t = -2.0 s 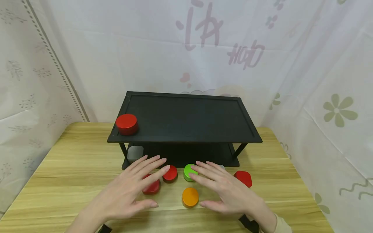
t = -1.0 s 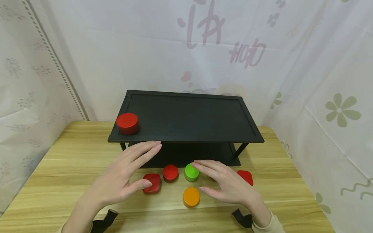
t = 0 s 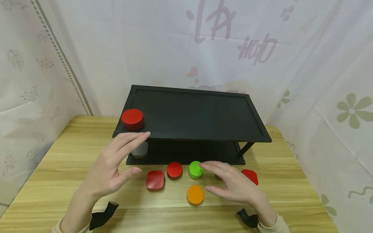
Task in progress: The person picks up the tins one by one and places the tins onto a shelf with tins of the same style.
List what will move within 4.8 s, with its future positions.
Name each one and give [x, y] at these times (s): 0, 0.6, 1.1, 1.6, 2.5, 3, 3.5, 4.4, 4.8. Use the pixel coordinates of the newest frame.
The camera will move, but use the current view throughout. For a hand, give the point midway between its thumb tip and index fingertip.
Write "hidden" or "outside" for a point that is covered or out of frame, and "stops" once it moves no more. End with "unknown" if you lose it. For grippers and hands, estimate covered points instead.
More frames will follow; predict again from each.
left hand: [140, 153] [128, 143] [112, 131] [108, 128] [106, 126] [108, 127] [108, 128] [113, 128] [112, 127]
right hand: [199, 179] [201, 178] [199, 180] [197, 184] [197, 184] [197, 185] [195, 186] [191, 191] [191, 192]

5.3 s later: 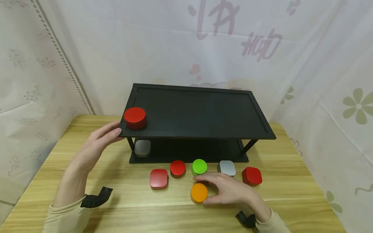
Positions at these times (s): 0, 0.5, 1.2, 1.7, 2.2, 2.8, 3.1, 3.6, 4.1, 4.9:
round orange tin: [199, 193] [199, 193] [199, 194] [199, 193] [199, 191] [198, 187] [197, 186] [197, 184] [194, 178] [191, 172]
right hand: [194, 192] [194, 194] [194, 196] [193, 195] [194, 193] [192, 189] [191, 188] [191, 185] [188, 180] [185, 174]

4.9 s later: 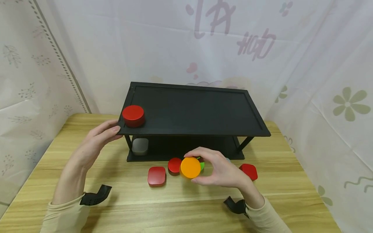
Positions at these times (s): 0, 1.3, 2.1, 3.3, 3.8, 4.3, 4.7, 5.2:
round orange tin: [190, 168] [188, 151] [183, 134] [176, 116] [174, 114] [172, 114] [171, 115] [170, 116]
right hand: [184, 171] [181, 154] [177, 136] [170, 116] [168, 113] [166, 112] [165, 114] [164, 115]

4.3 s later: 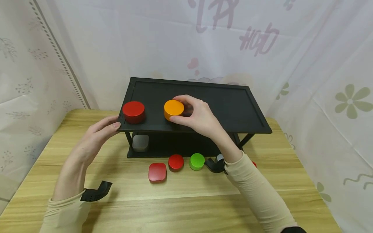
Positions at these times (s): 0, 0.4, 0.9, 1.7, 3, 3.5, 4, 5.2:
right hand: [167, 109] [166, 111] [165, 112] [167, 110] [183, 120] [190, 123] [195, 131] [200, 144]

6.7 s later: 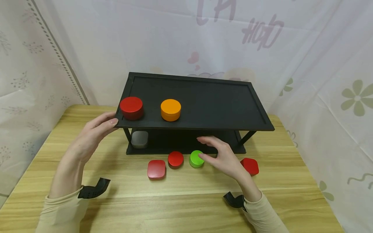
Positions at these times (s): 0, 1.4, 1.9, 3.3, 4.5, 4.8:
right hand: [194, 149] [190, 156] [191, 157] [191, 160] [191, 158] [192, 157]

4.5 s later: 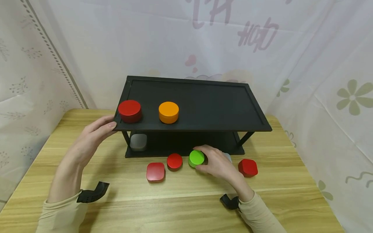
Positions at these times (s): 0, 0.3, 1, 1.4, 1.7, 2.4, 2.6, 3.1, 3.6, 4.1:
round green tin: [196, 159] [196, 158] [197, 157] [197, 157] [197, 158] [200, 157] [201, 157] [202, 156] [204, 154] [206, 153]
right hand: [190, 160] [190, 159] [190, 158] [190, 159] [190, 159] [193, 160] [193, 159] [195, 157] [196, 155] [198, 154]

